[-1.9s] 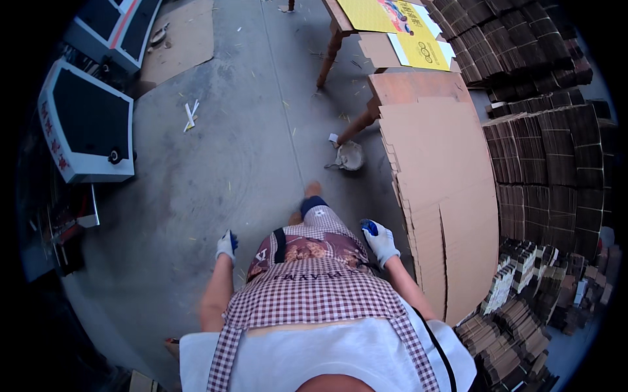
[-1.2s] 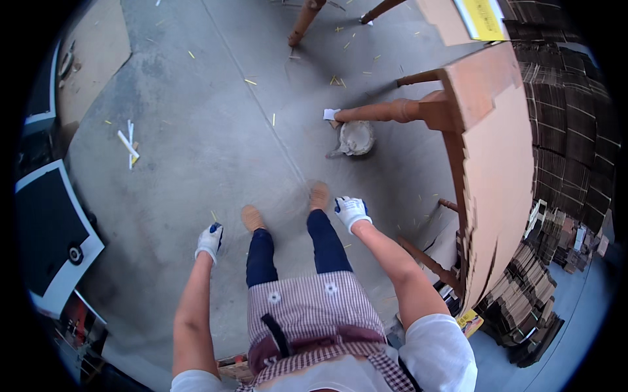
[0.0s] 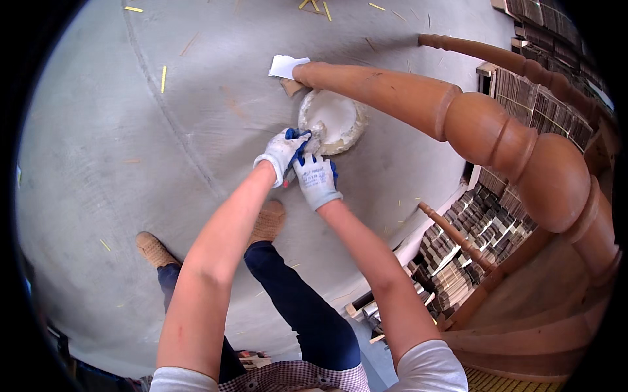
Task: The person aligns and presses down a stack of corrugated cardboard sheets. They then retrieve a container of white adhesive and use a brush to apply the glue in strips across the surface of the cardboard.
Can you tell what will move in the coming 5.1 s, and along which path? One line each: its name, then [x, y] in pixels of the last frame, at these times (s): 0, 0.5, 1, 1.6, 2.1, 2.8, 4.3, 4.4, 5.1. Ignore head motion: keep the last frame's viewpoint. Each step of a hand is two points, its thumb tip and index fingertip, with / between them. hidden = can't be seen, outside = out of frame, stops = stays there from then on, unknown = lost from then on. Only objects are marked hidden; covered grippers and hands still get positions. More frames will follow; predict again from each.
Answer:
plastic-lined bowl of white glue: [332, 120] [310, 133] outside outside outside [493, 372] [545, 306] stops
glue brush with red-tipped handle: [305, 152] [322, 195] outside outside outside [496, 382] [494, 362] [494, 362] [504, 350]
left hand: [304, 136]/[304, 136] [286, 144]/[279, 144] [246, 390]/[231, 372] outside outside [485, 369]/[484, 369] [542, 310]/[545, 305] [541, 311]/[545, 304] [512, 317]/[520, 305]
right hand: [302, 169]/[298, 158] [312, 199]/[318, 185] outside outside outside [482, 357]/[481, 363] [475, 345]/[478, 343] [475, 344]/[478, 342] [490, 330]/[493, 323]

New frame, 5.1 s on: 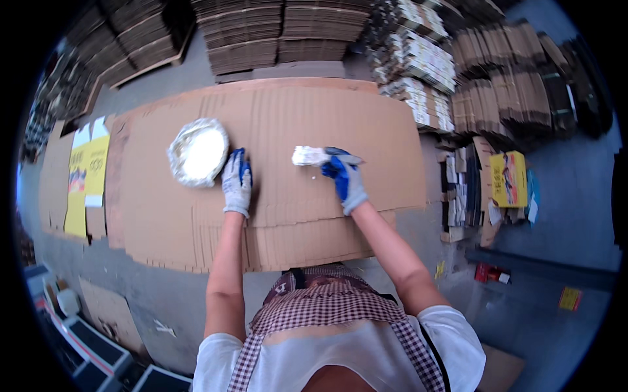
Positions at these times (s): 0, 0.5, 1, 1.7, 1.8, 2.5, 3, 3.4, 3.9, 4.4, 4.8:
glue brush with red-tipped handle: [324, 157] [412, 152] [439, 154] [381, 174] [404, 168] [402, 145] [431, 144] [436, 185] [414, 175] [347, 149] [270, 131]
left hand: [247, 167]/[244, 153] [252, 169]/[246, 154] [249, 171]/[243, 155] [246, 171]/[238, 157] [244, 173]/[236, 159] [244, 174]/[235, 160] [243, 174]/[235, 160] [248, 171]/[238, 158] [253, 170]/[244, 154] [262, 166]/[254, 152] [263, 166]/[256, 152]
right hand: [335, 156]/[329, 150] [414, 151]/[416, 149] [434, 152]/[438, 154] [388, 173]/[394, 170] [404, 170]/[409, 169] [404, 149]/[412, 144] [422, 145]/[429, 145] [427, 186]/[434, 183] [418, 169]/[419, 172] [338, 150]/[350, 141] [269, 134]/[279, 125]

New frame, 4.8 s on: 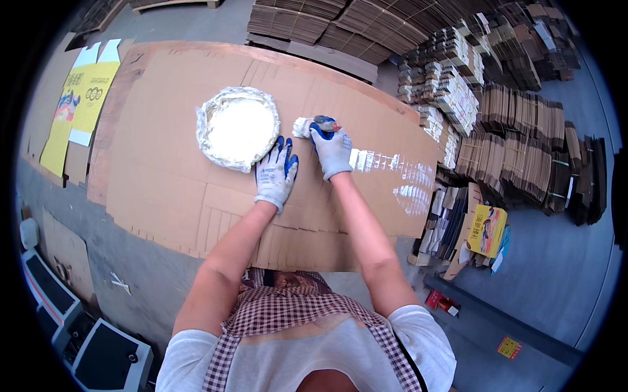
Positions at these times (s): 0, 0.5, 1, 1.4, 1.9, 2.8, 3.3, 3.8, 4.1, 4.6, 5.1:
glue brush with red-tipped handle: [314, 126] [309, 125] [307, 159] [292, 133] [271, 126] [369, 204] [399, 209] [403, 209] [411, 197] [378, 161] [386, 158]
left hand: [293, 160]/[288, 142] [290, 159]/[285, 140] [281, 156]/[282, 139] [284, 163]/[280, 145] [283, 172]/[279, 153] [274, 168]/[275, 152] [268, 165]/[271, 151] [264, 164]/[265, 150] [267, 166]/[265, 152] [269, 170]/[268, 154] [272, 171]/[271, 154]
right hand: [313, 130]/[324, 123] [303, 131]/[313, 122] [294, 166]/[303, 156] [278, 141]/[293, 124] [264, 125]/[277, 122] [357, 207]/[364, 204] [390, 214]/[398, 202] [387, 221]/[396, 207] [398, 206]/[403, 197] [358, 179]/[364, 168] [377, 163]/[383, 155]

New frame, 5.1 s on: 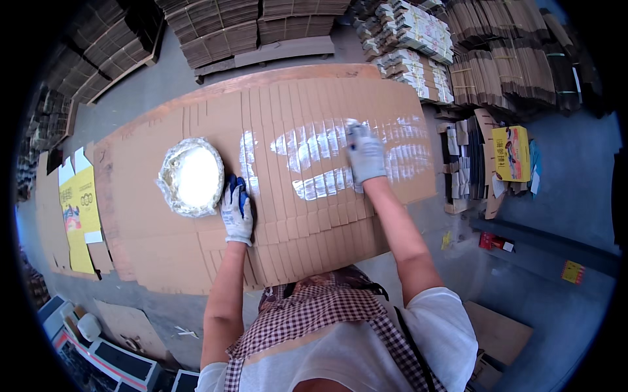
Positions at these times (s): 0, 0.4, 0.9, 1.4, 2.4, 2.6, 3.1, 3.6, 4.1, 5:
glue brush with red-tipped handle: [354, 132] [313, 138] [350, 125] [396, 119] [382, 139] [386, 129] [426, 127] [421, 129] [363, 174] [305, 210]
right hand: [347, 142]/[350, 131] [308, 142]/[320, 130] [349, 127]/[361, 120] [397, 118]/[410, 118] [379, 143]/[392, 136] [387, 132]/[400, 129] [424, 122]/[437, 123] [416, 128]/[427, 127] [362, 174]/[372, 164] [307, 217]/[313, 200]

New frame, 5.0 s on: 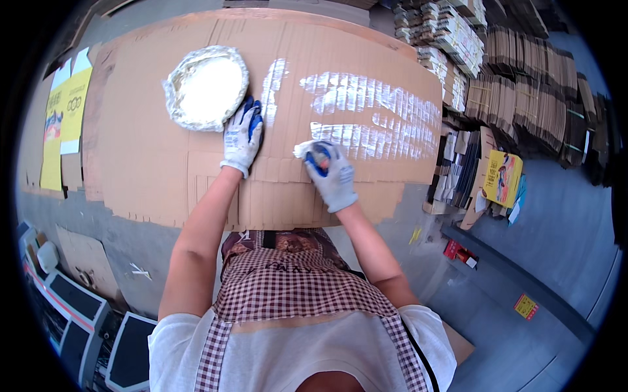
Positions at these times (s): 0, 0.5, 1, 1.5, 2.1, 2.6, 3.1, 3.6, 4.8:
glue brush with red-tipped handle: [313, 154] [293, 143] [272, 134] [272, 149] [280, 112] [283, 85] [280, 66] [284, 59] [269, 142]
right hand: [313, 162]/[325, 145] [286, 151]/[292, 134] [269, 144]/[275, 126] [267, 158]/[272, 138] [271, 123]/[277, 105] [273, 96]/[282, 79] [276, 73]/[285, 59] [281, 63]/[289, 53] [265, 154]/[270, 133]

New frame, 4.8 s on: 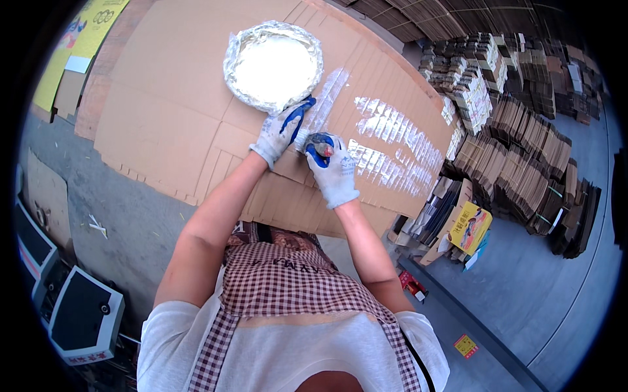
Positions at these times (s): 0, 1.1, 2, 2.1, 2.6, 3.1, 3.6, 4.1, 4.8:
glue brush with red-tipped handle: [315, 144] [352, 170] [331, 153] [354, 149] [369, 131] [341, 118] [343, 98] [373, 102] [361, 72]
right hand: [308, 154]/[320, 136] [345, 173]/[360, 167] [326, 177]/[324, 161] [347, 169]/[349, 155] [359, 152]/[363, 136] [335, 139]/[338, 122] [337, 122]/[342, 104] [361, 113]/[367, 99] [363, 78]/[362, 69]

